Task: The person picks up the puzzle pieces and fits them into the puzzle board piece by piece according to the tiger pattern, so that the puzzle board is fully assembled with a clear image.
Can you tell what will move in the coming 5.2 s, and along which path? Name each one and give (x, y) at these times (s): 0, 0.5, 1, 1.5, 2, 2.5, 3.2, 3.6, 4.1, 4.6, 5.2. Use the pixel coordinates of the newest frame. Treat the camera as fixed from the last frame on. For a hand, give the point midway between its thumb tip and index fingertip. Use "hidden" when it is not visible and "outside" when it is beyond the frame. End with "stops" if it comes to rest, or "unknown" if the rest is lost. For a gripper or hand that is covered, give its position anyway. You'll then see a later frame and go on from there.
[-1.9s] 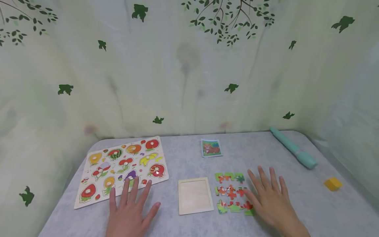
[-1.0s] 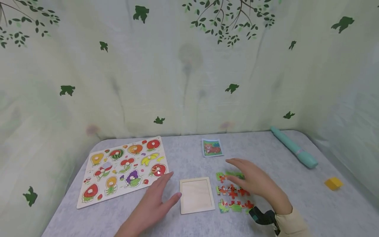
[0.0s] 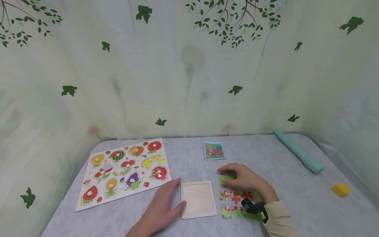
green corner jigsaw piece with orange patch: (223, 180) (223, 180) (222, 180) (222, 180) (222, 180) (222, 180) (219, 178) (215, 179) (209, 181) (202, 184) (197, 186)
left hand: (178, 190) (183, 200) stops
right hand: (214, 177) (215, 180) (215, 179) (215, 180) (215, 179) (215, 179) (212, 178) (208, 179) (201, 181) (196, 184) (191, 187)

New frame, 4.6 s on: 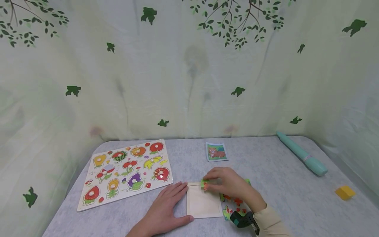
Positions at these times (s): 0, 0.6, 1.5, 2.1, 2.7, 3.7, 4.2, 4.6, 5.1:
green corner jigsaw piece with orange patch: (204, 186) (199, 188) (194, 190) stops
right hand: (198, 185) (194, 188) (190, 192) (189, 192) (189, 191) (188, 190) (192, 187) (196, 185) (201, 183)

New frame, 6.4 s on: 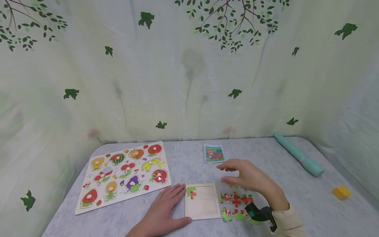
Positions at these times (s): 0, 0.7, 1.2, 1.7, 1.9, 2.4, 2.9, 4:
right hand: (214, 175) (220, 175) (222, 176) (224, 180) (224, 181) stops

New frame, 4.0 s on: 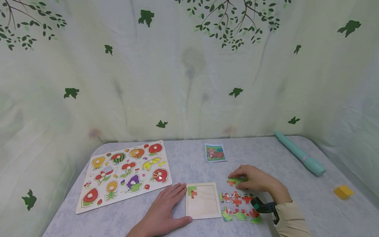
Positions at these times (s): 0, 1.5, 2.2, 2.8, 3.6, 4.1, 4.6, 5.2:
green and orange edge jigsaw piece: (233, 181) (228, 180) (224, 180) (220, 181) (212, 183) (205, 186) (201, 190) (199, 190)
right hand: (226, 183) (221, 180) (217, 181) (213, 182) (205, 182) (199, 186) (196, 190) (195, 193)

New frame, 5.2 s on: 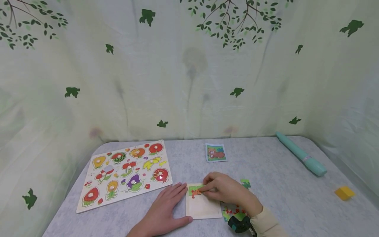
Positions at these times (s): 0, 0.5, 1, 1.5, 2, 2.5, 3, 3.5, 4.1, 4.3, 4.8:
right hand: (196, 192) (196, 193) (196, 193) (196, 193) (196, 192) (195, 193) (195, 194) (195, 192) (199, 188) (201, 186) (207, 183)

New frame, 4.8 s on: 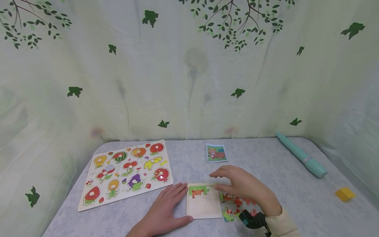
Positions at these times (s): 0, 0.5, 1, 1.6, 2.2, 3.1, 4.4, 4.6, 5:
right hand: (207, 183) (214, 180) (223, 176) (230, 174) (236, 175) (239, 180) stops

